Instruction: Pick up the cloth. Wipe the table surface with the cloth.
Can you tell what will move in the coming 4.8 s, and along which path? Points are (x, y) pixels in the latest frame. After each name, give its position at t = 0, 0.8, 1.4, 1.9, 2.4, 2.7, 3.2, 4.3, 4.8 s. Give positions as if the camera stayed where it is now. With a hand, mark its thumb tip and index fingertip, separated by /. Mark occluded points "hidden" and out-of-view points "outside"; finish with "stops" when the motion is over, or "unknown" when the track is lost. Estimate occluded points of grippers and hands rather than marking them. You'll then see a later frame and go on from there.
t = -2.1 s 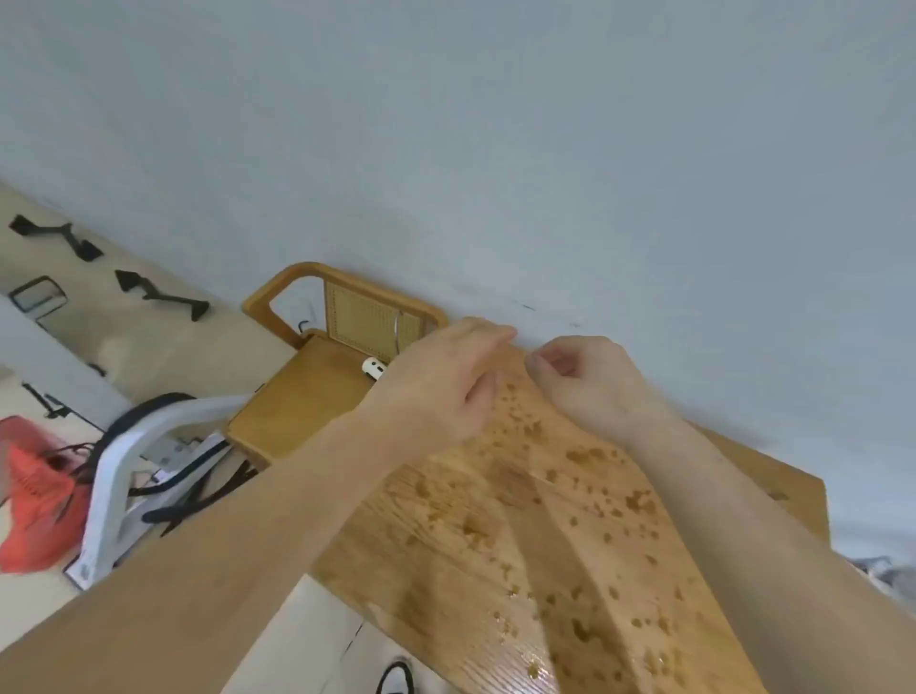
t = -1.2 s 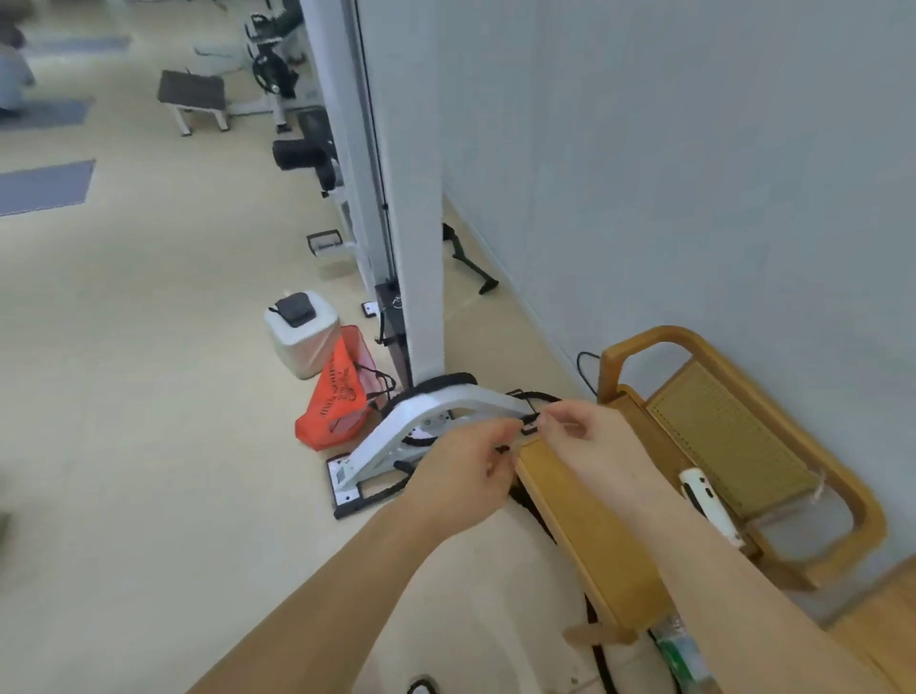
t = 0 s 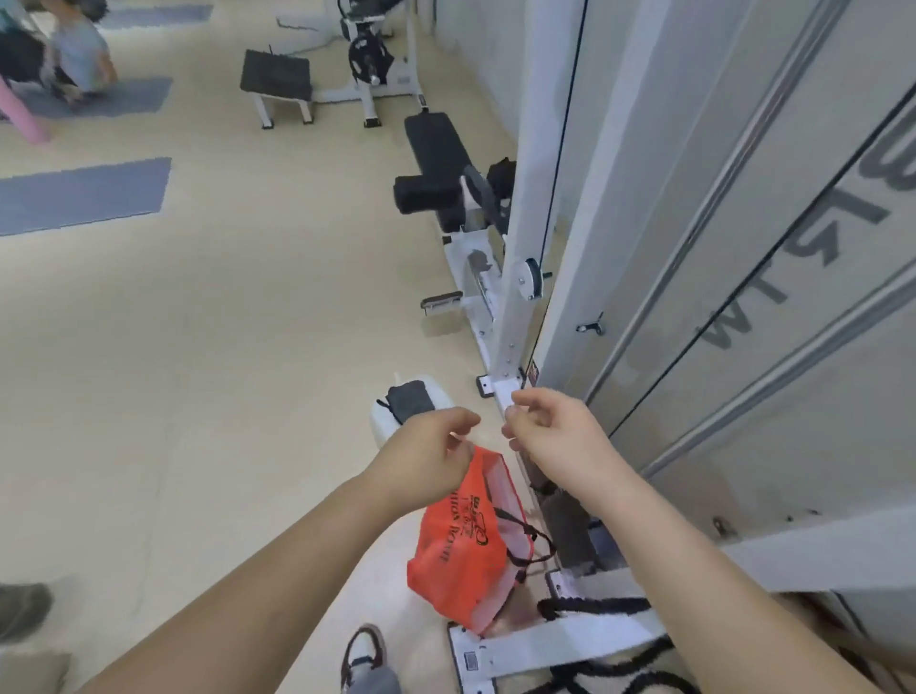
dark gray and green cloth: (409, 401) (409, 401) (409, 401) (416, 405) (479, 432) outside outside hidden hidden
left hand: (464, 443)/(474, 422) (402, 409)/(425, 407) (399, 387)/(407, 385) (416, 406)/(414, 405) (466, 440)/(467, 431) outside unknown
right hand: (507, 411)/(508, 398) (483, 392)/(480, 391) (436, 380)/(436, 385) (440, 400)/(436, 403) (513, 417)/(497, 432) outside/(582, 693) unknown

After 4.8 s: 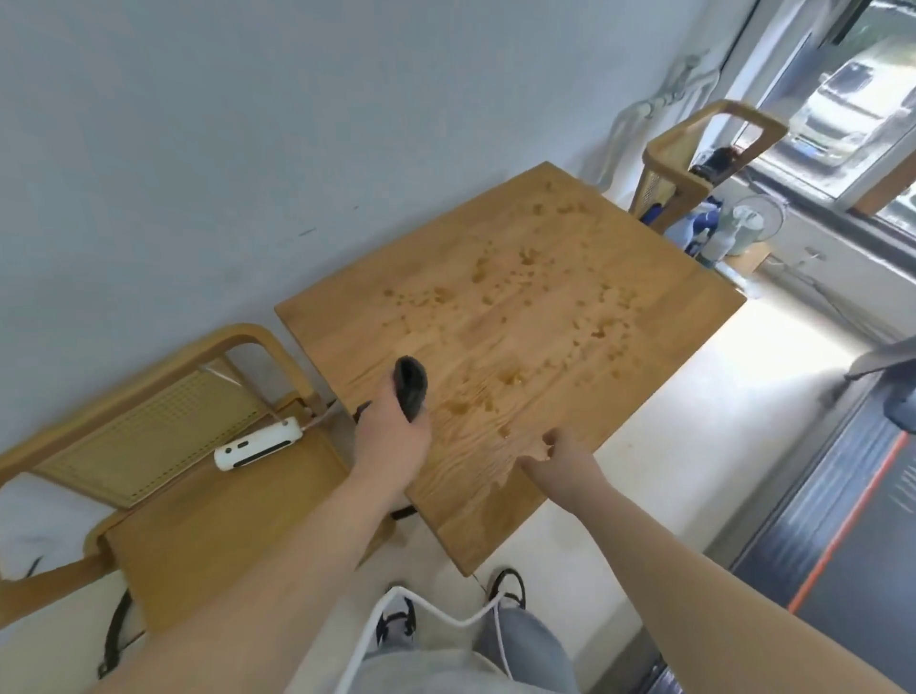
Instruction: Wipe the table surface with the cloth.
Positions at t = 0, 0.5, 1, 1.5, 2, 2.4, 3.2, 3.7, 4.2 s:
dark gray and green cloth: (408, 389) (454, 447) (487, 454) (470, 414) (441, 409) (451, 411) (539, 385) (521, 373) (525, 396)
left hand: (425, 396)/(394, 357) (466, 478)/(464, 434) (494, 487)/(499, 454) (473, 433)/(476, 404) (454, 423)/(445, 398) (456, 428)/(451, 402) (536, 400)/(544, 377) (528, 385)/(522, 363) (539, 409)/(528, 385)
right hand: (523, 449)/(548, 435) (545, 469)/(542, 407) (543, 465)/(538, 397) (542, 466)/(536, 395) (541, 464)/(535, 393) (542, 463)/(535, 392) (566, 451)/(572, 414) stops

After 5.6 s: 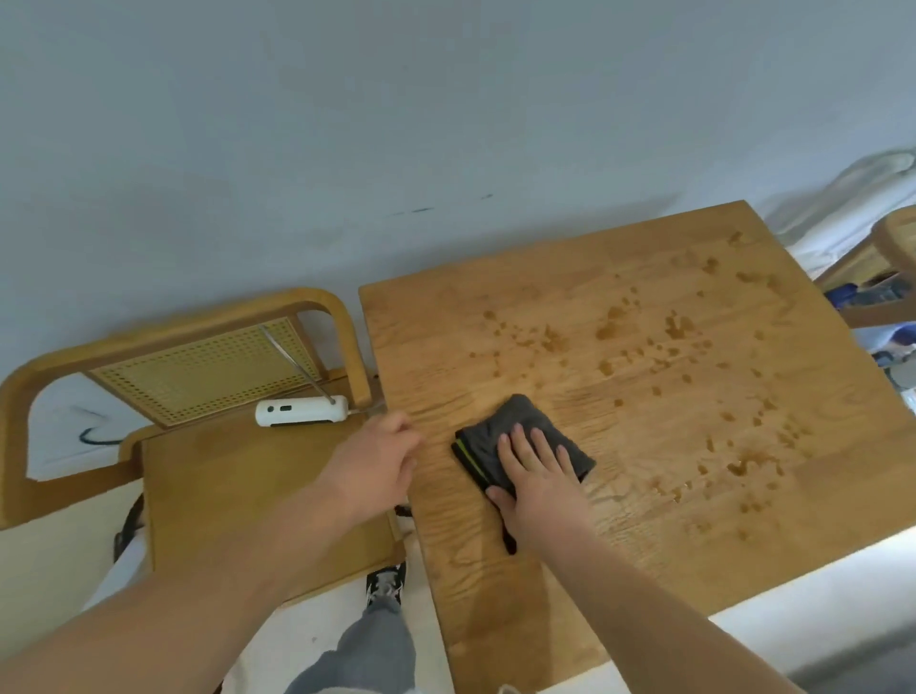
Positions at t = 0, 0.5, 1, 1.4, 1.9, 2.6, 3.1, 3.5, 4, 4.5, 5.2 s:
dark gray and green cloth: (521, 452) (492, 407) (495, 306) (467, 345) (467, 333) (510, 347) (478, 391) (568, 349) (624, 458) (747, 520) (735, 521)
left hand: (418, 456)/(432, 437) (414, 389)/(411, 323) (411, 397)/(414, 325) (410, 395)/(414, 323) (410, 397)/(416, 329) (405, 397)/(410, 324) (409, 401)/(410, 327) (487, 443)/(490, 387) (545, 483)/(554, 417) (670, 548)/(673, 483) (698, 553)/(688, 494)
right hand: (491, 477)/(506, 427) (462, 427)/(478, 391) (468, 315)/(480, 290) (464, 370)/(451, 341) (452, 359)/(450, 327) (507, 370)/(503, 335) (468, 429)/(465, 393) (537, 366)/(555, 337) (608, 485)/(614, 442) (734, 548)/(728, 500) (700, 558)/(696, 506)

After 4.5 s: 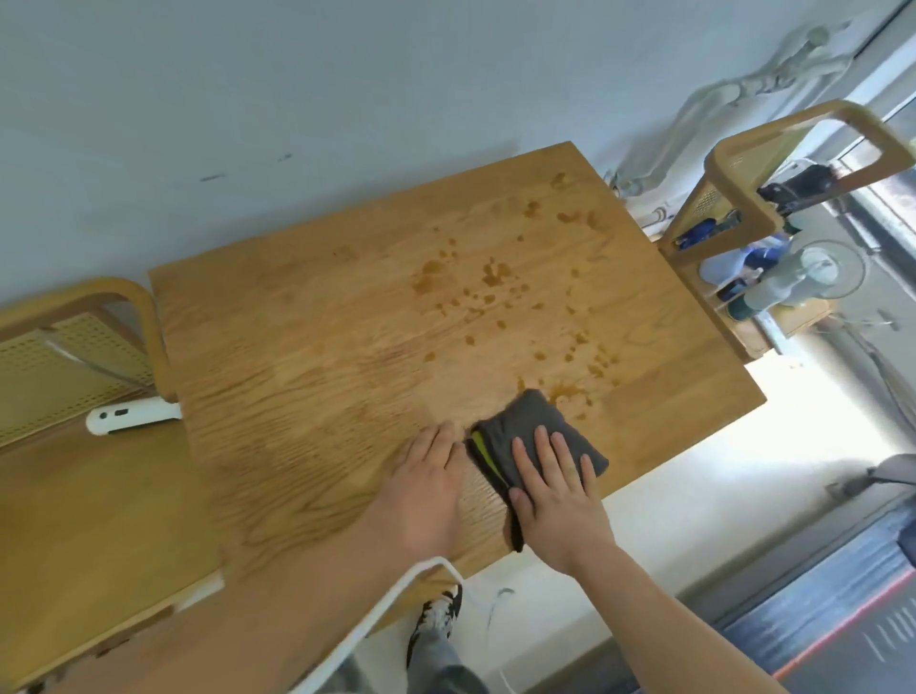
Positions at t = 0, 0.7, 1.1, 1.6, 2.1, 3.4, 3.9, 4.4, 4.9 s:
dark gray and green cloth: (535, 452) (533, 455) (553, 424) (538, 419) (574, 400) (591, 338) (607, 337) (672, 340) (712, 341)
left hand: (452, 490)/(461, 427) (473, 491)/(474, 435) (454, 481)/(461, 427) (518, 447)/(533, 408) (629, 418)/(580, 381) (611, 357)/(586, 332) (635, 358)/(608, 331) (699, 361)/(676, 336) (732, 362)/(715, 336)
right hand: (518, 481)/(524, 436) (497, 496)/(501, 446) (523, 441)/(536, 401) (547, 471)/(513, 440) (685, 419)/(703, 340) (686, 415)/(703, 330) (691, 412)/(703, 329) (749, 416)/(745, 377) (750, 409)/(748, 383)

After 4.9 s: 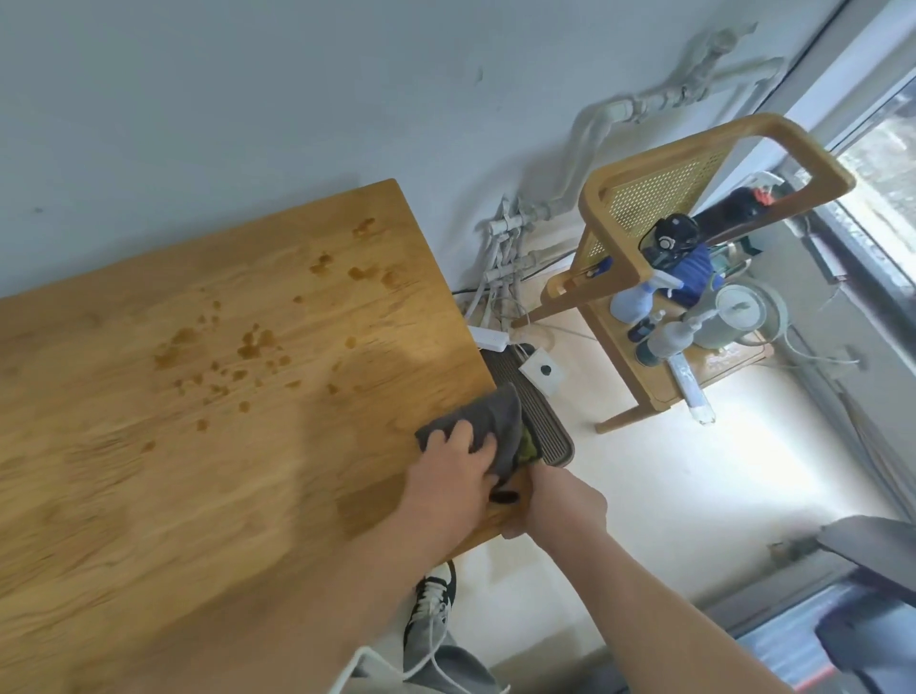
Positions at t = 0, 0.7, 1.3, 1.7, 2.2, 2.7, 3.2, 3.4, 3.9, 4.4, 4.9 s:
dark gray and green cloth: (479, 435) (433, 498) (299, 387) (322, 370) (305, 335) (228, 390) (153, 439) (149, 440) (126, 366) (153, 311) (172, 272)
left hand: (493, 465)/(489, 427) (414, 512)/(439, 477) (293, 404)/(292, 378) (309, 398)/(331, 368) (301, 348)/(309, 336) (232, 417)/(239, 399) (152, 480)/(165, 466) (128, 472)/(144, 459) (121, 388)/(124, 378) (149, 336)/(158, 318) (180, 288)/(179, 263)
right hand: (516, 521)/(530, 484) (495, 508)/(520, 464) (367, 449)/(371, 335) (366, 432)/(378, 333) (375, 425)/(374, 334) (346, 429)/(360, 326) (271, 442)/(279, 331) (271, 439)/(278, 329) (268, 437)/(274, 325) stops

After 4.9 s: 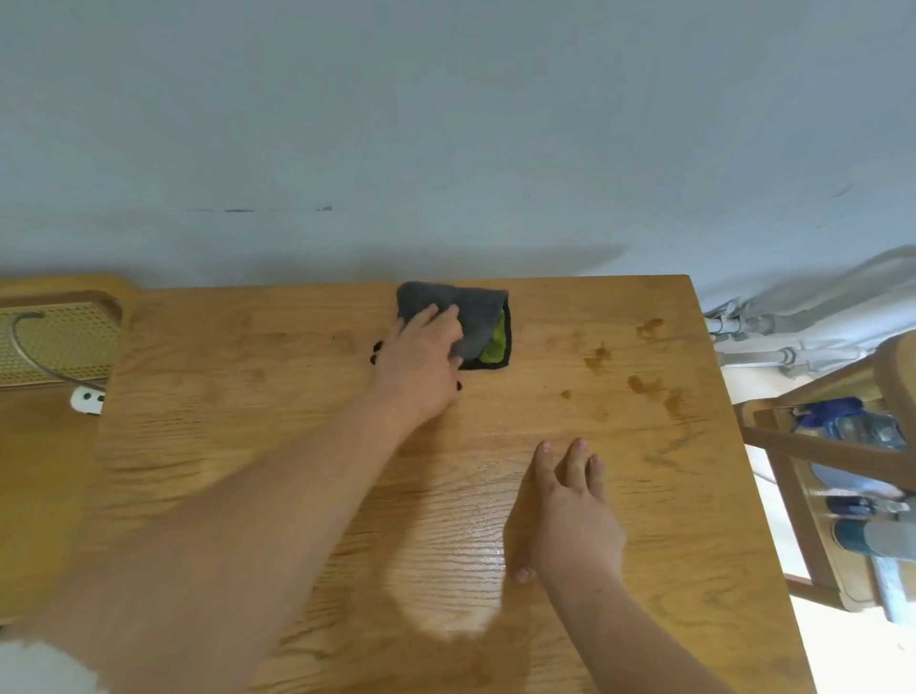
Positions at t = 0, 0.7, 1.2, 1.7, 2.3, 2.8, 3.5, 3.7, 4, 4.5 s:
dark gray and green cloth: (454, 326) (503, 423) (483, 439) (637, 546) (690, 535) (663, 380) (599, 359) (553, 395) (628, 318) (619, 326)
left hand: (459, 349)/(461, 317) (460, 444)/(492, 428) (449, 463)/(468, 449) (667, 599)/(650, 573) (575, 507)/(562, 457) (513, 438)/(483, 358) (509, 463)/(484, 355) stops
right hand: (519, 561)/(555, 424) (517, 566)/(547, 438) (516, 566)/(554, 432) (705, 563)/(680, 515) (643, 587)/(661, 494) (615, 388)/(647, 345) (567, 374)/(584, 332) (526, 441)/(523, 387) (601, 333)/(612, 294) (619, 362)/(601, 321)

